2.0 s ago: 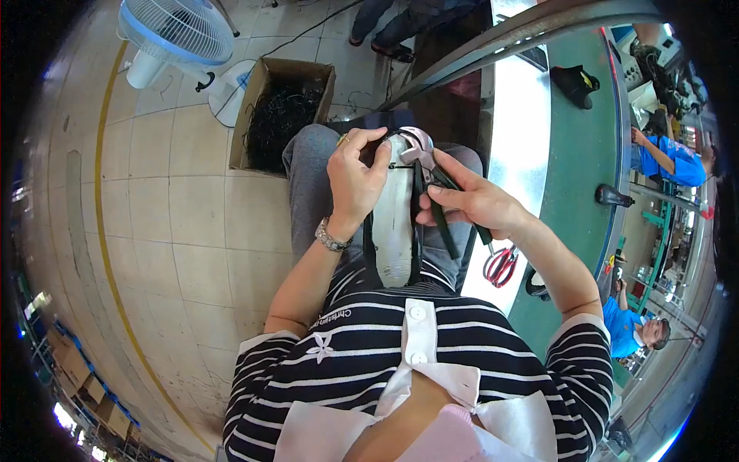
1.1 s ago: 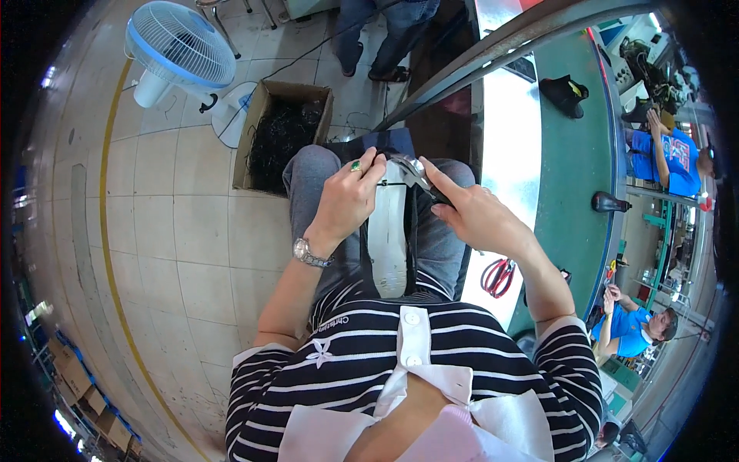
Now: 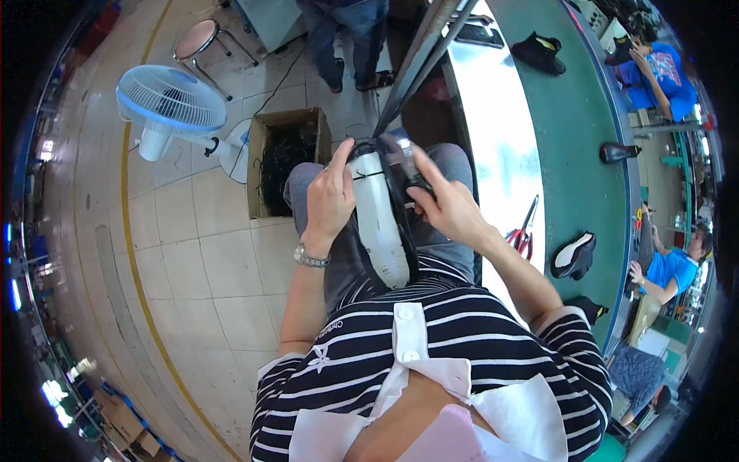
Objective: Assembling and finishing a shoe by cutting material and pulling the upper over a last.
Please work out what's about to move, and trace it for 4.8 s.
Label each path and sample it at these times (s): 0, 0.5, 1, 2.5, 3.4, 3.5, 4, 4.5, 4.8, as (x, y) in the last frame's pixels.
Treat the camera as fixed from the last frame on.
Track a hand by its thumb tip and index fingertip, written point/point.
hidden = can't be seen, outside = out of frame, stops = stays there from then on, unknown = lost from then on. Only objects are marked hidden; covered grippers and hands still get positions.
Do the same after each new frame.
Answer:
black ankle boot on a last: (380, 216) (390, 222) (384, 216) (379, 220) (428, 155) (427, 149) (414, 152) (432, 158) (421, 158)
green-handled lasting pliers: (410, 171) (498, 193) (498, 193) (498, 193) (489, 201) (490, 204) (461, 153) (457, 163) (472, 139)
red-handled scissors: (523, 234) (523, 234) (510, 229) (517, 220) stops
short black thread: (367, 176) (367, 176) (367, 176) (221, 170) hidden hidden hidden hidden hidden
left hand: (347, 170)/(350, 143) (335, 174)/(363, 145) (353, 184)/(333, 155) (231, 170)/(217, 156) (434, 148)/(429, 125) (432, 136)/(428, 119) (428, 131)/(410, 105) (428, 179)/(427, 131) (430, 174)/(428, 133)
right hand: (416, 191)/(413, 145) (501, 220)/(515, 207) (497, 250)/(495, 238) (516, 228)/(529, 220) (491, 191)/(484, 190) (488, 197)/(492, 186) (452, 155)/(439, 125) (452, 176)/(454, 142) (475, 153)/(459, 115)

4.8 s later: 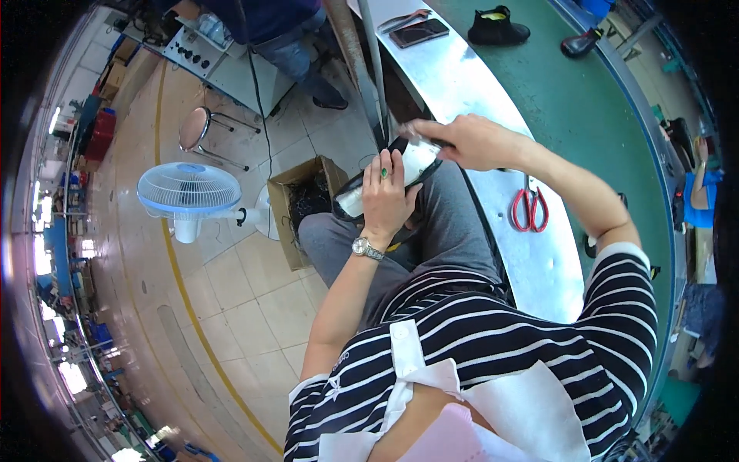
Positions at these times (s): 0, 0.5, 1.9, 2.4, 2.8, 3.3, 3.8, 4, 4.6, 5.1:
black ankle boot on a last: (390, 178) (389, 172) (389, 173) (379, 171) (375, 171) (372, 173) (372, 171) (370, 173) (372, 236) (356, 252)
green-handled lasting pliers: (432, 141) (428, 137) (414, 151) (391, 150) (391, 165) (380, 159) (372, 172) (365, 173) (426, 197) (387, 248)
left hand: (415, 186)/(395, 151) (418, 183)/(395, 151) (400, 180)/(377, 150) (396, 185)/(376, 162) (397, 183)/(379, 164) (375, 197)/(360, 173) (381, 205)/(329, 173) (381, 207)/(322, 176) (393, 258)/(343, 226) (352, 267)/(355, 266)
right hand: (441, 153)/(412, 123) (435, 152)/(421, 120) (427, 161)/(408, 130) (410, 167)/(382, 126) (409, 171)/(383, 135) (398, 177)/(368, 142) (388, 184)/(364, 150) (378, 194)/(357, 154) (426, 211)/(414, 179) (406, 256)/(367, 235)

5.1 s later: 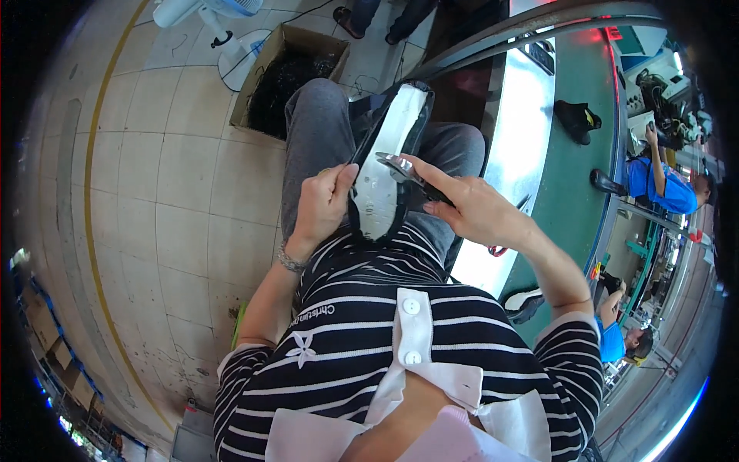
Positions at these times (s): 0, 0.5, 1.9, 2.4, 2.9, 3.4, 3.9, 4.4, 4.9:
black ankle boot on a last: (389, 162) (395, 161) (395, 166) (393, 164) (397, 165) (400, 161) (405, 162) (400, 162) (398, 163)
green-handled lasting pliers: (420, 182) (414, 189) (423, 119) (409, 133) (408, 153) (407, 205) (424, 212) (391, 184) (394, 164)
left hand: (355, 170)/(351, 170) (375, 188)/(370, 160) (397, 145)/(386, 122) (399, 161)/(388, 125) (395, 176)/(383, 127) (360, 163)/(377, 148) (392, 176)/(377, 143) (391, 196)/(379, 152) (390, 192)/(372, 143)
right hand: (431, 203)/(410, 155) (423, 209)/(394, 165) (428, 140)/(415, 93) (432, 159)/(402, 119) (424, 177)/(403, 134) (440, 209)/(386, 195) (439, 225)/(406, 192) (407, 200)/(380, 156) (411, 190)/(386, 140)

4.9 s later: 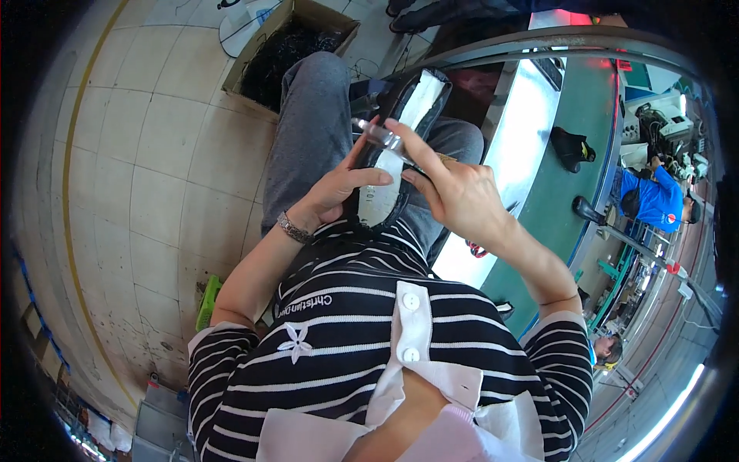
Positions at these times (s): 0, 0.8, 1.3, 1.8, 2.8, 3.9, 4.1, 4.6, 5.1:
black ankle boot on a last: (398, 149) (396, 148) (396, 144) (398, 148) (389, 148) (389, 150) (384, 156) (417, 141) (396, 183)
green-handled lasting pliers: (400, 149) (412, 195) (383, 207) (392, 201) (382, 233) (427, 93) (436, 80) (465, 206) (433, 237)
left hand: (388, 177)/(373, 124) (357, 156)/(371, 133) (371, 172)/(363, 135) (388, 215)/(369, 140) (374, 219)/(360, 160) (398, 149)/(374, 113) (408, 148)/(389, 118) (394, 207)/(403, 105) (408, 174)/(396, 135)
right hand: (412, 178)/(396, 123) (439, 210)/(379, 192) (416, 223)/(380, 180) (415, 214)/(365, 184) (394, 242)/(338, 243) (443, 121)/(413, 71) (437, 124)/(425, 71) (450, 210)/(450, 201) (424, 226)/(410, 241)

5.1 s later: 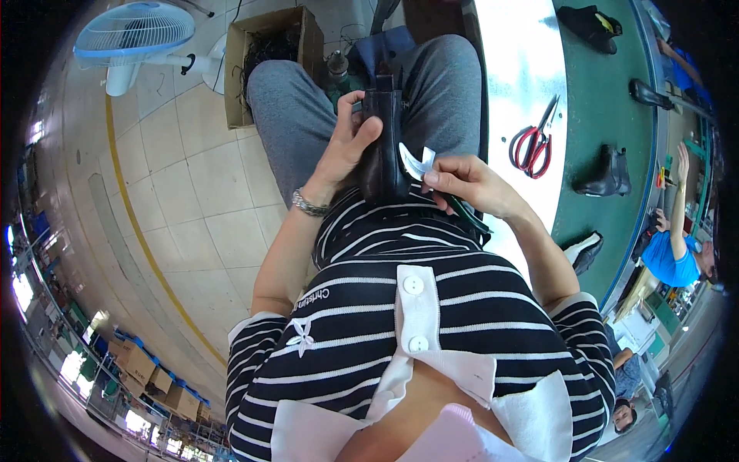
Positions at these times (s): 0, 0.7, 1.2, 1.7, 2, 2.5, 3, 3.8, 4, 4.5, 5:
black ankle boot on a last: (385, 141) (386, 143) (396, 170) (408, 152) (444, 77) (439, 87) (478, 67) (604, 146) (615, 133) (607, 145) (607, 145)
green-handled lasting pliers: (440, 185) (439, 184) (514, 115) (533, 122) stops
black ankle boot on a last: (589, 28) (589, 28) (589, 28) (589, 28) (589, 28) (589, 28) (589, 28) (589, 28) (589, 28) (596, 45) (654, 109)
left hand: (381, 128)/(367, 91) (392, 119)/(365, 94) (368, 85)/(408, 124) (389, 18)/(452, 112) (460, 24)/outside (462, 56)/(434, 2) (522, 37)/outside (485, 61)/(480, 39) (505, 77)/(502, 53) (393, 93)/(390, 70) (502, 123)/(515, 18)
right hand: (426, 177)/(427, 196) (420, 188)/(453, 203) (513, 124)/(517, 114) (466, 91)/(422, 99) (490, 52)/(436, 48) (495, 80)/(451, 51) (482, 102)/(490, 31) (580, 165)/(599, 181) (605, 131)/(629, 143) (586, 27)/(588, 33) unknown

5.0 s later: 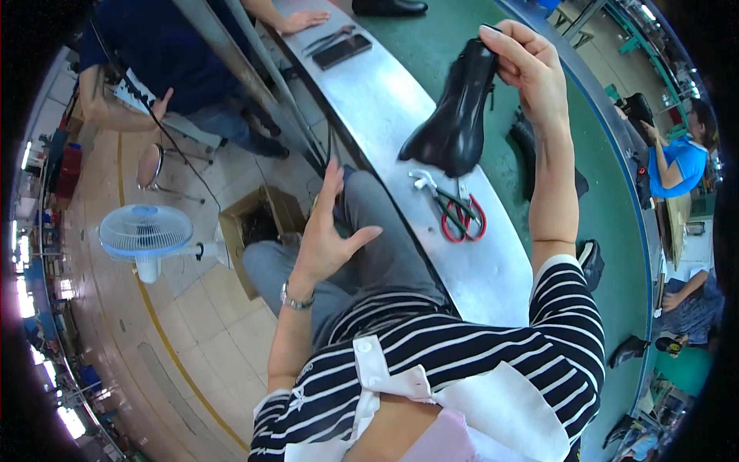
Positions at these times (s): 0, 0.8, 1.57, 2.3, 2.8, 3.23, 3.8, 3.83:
green-handled lasting pliers: (443, 199) (429, 191) (387, 210) (283, 241) (284, 239) (285, 237) (263, 218) (244, 212)
black ankle boot on a last: (455, 115) (281, 261) (301, 276) (291, 272) (288, 273) (291, 273) (297, 274) (297, 274)
left hand: (379, 235)/(332, 161) (308, 310)/(290, 283) (280, 261)/(297, 254) (262, 241)/(258, 233) (259, 242)/(254, 231) (262, 243)/(259, 233) (266, 251)/(265, 237) (266, 250)/(264, 236)
right hand: (487, 32)/(494, 52) (425, 195)/(428, 173) (387, 206)/(383, 192) (289, 246)/(293, 226) (294, 241)/(294, 222) (301, 244)/(285, 217) (307, 230)/(275, 209) (290, 225)/(256, 200)

